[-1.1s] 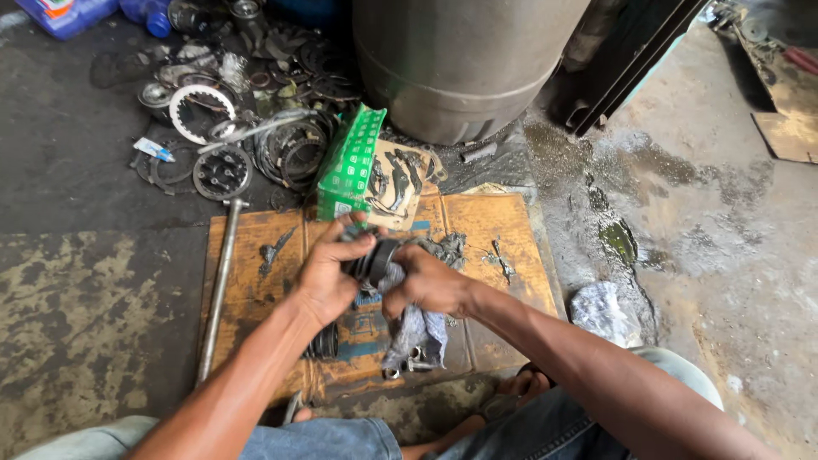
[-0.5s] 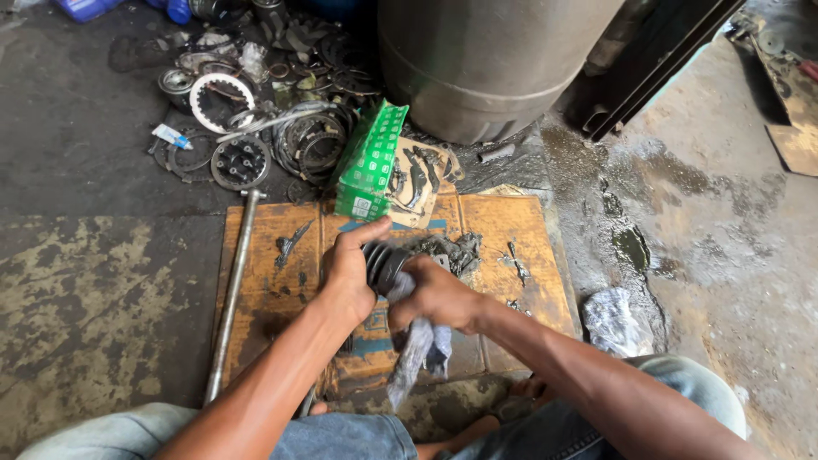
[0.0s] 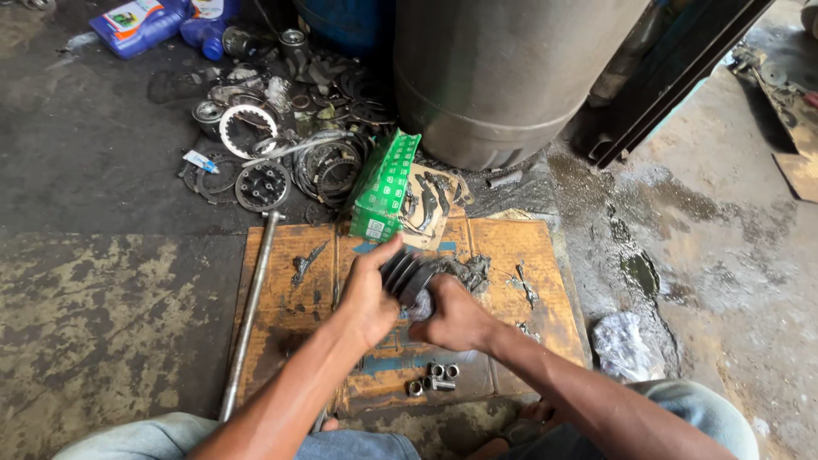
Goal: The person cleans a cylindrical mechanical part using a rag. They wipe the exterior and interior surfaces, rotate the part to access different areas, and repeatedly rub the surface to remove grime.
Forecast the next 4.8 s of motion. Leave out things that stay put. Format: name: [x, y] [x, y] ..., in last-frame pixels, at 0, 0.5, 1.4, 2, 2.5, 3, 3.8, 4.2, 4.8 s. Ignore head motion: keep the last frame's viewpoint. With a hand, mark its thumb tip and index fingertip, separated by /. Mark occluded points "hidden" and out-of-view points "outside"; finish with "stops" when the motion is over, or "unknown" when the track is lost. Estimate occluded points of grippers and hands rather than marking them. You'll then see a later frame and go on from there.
black ribbed rubber boot: [405, 276] [342, 246] [382, 260] [398, 281] [398, 283] [345, 245] [381, 252] [391, 259] [400, 290]
greasy blue-grey rag: [419, 305] [447, 321] [398, 298] [429, 348] [425, 341] [450, 319] [470, 280] [462, 289] [427, 304]
left hand: [397, 231]/[408, 244] [309, 216]/[343, 220] [368, 226]/[383, 240] [392, 252]/[392, 246] [399, 247]/[400, 246] [312, 219]/[343, 216] [392, 281]/[363, 215] [385, 280]/[385, 219] [375, 316]/[397, 237]
right hand: [419, 335]/[414, 308] [453, 317]/[423, 289] [414, 329]/[406, 284] [409, 342]/[395, 310] [408, 338]/[389, 299] [455, 301]/[459, 300] [474, 271]/[452, 257] [450, 279]/[438, 253] [433, 315]/[427, 318]

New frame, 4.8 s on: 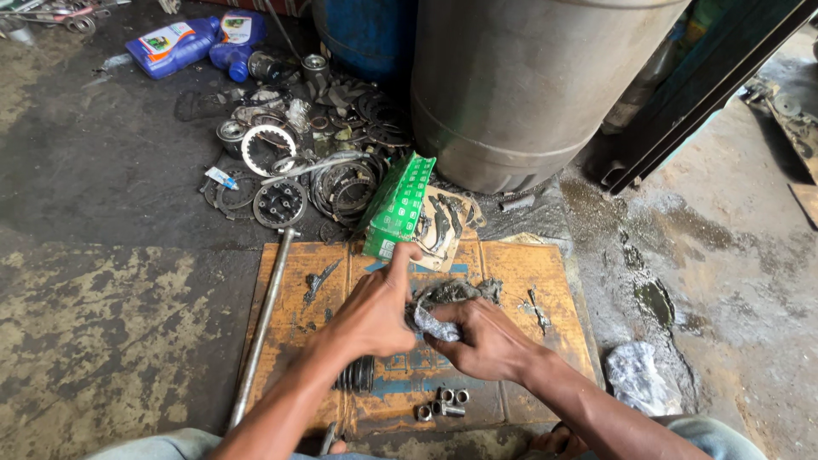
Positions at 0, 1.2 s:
greasy blue-grey rag: [437, 326] [472, 280]
left hand: [385, 336]/[409, 257] [450, 295]/[436, 280]
right hand: [443, 337]/[436, 340] [488, 245]/[471, 239]

